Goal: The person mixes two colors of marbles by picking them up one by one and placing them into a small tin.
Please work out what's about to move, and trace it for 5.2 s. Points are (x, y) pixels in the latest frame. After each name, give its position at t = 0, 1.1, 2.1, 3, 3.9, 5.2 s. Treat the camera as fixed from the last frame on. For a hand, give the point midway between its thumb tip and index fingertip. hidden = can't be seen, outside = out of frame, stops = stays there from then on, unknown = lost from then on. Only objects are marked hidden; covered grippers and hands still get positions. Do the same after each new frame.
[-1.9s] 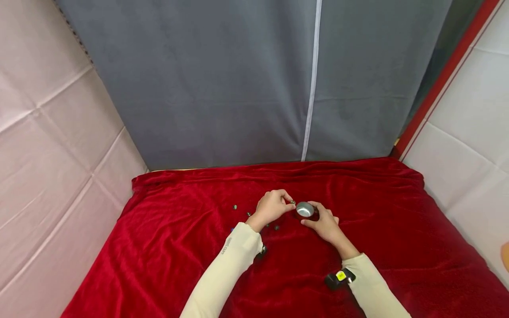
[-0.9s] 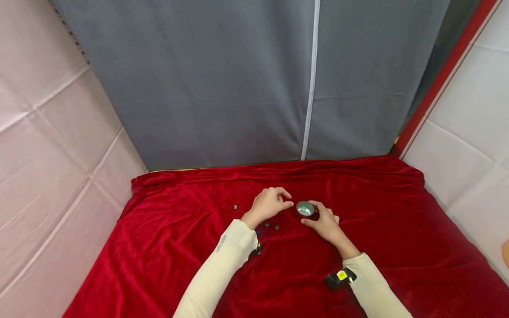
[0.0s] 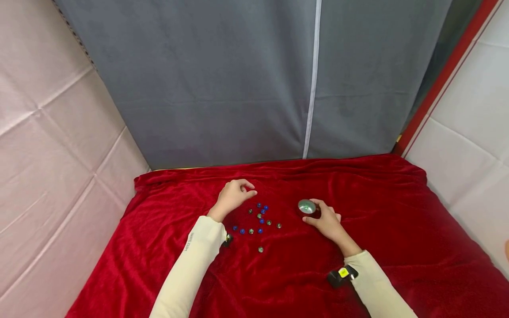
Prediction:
green glass marble: hidden hidden (237, 206) (238, 204) (259, 199) (297, 202)
left hand: (255, 192) (238, 205) (238, 209) (238, 207) (260, 201) (299, 205)

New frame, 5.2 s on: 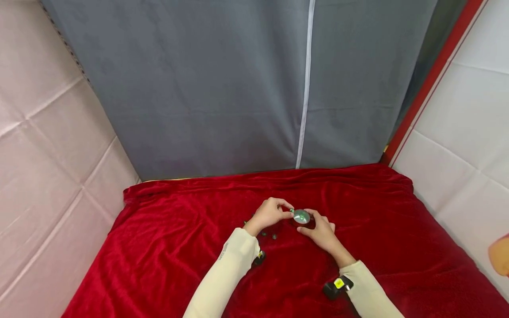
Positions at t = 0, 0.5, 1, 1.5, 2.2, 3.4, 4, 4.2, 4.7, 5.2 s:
left hand: (294, 214) (297, 214) (296, 212) (287, 209) (263, 210) (248, 220) (247, 223) (248, 225) (247, 224) (248, 220)

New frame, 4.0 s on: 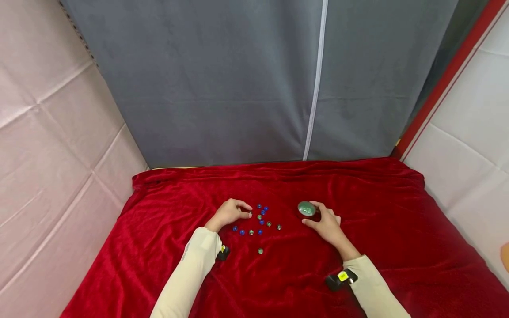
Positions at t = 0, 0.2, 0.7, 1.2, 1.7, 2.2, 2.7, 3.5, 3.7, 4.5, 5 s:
green glass marble: (251, 212) (251, 212) (250, 212) (251, 209) (265, 207) (281, 205) (290, 205) (299, 206) (300, 207) hidden hidden
left hand: (251, 215) (251, 216) (251, 215) (252, 212) (266, 210) (282, 208) (292, 208) (301, 210) (302, 209) (294, 206) (284, 206)

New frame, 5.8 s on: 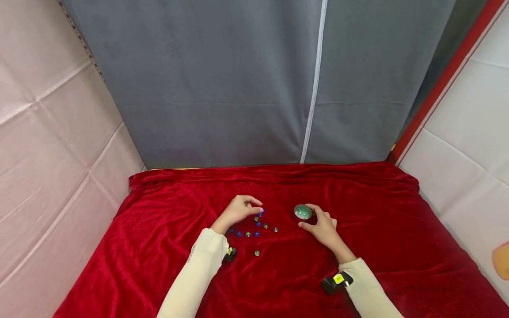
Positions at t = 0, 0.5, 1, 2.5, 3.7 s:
left hand: (262, 209) (248, 213) (240, 218) (232, 233) (232, 232)

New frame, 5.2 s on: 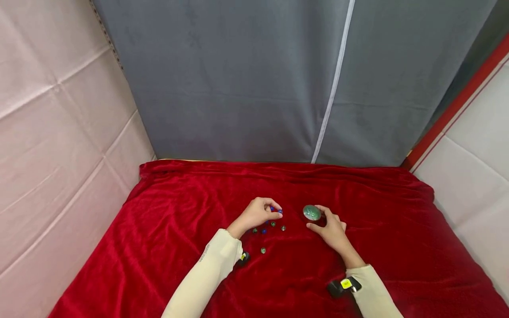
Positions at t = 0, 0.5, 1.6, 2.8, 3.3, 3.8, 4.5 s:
blue glass marble: (280, 212) (292, 210) (307, 211) (310, 217) stops
left hand: (282, 215) (293, 212) (310, 214) (298, 207) (283, 206) (271, 211) (255, 216)

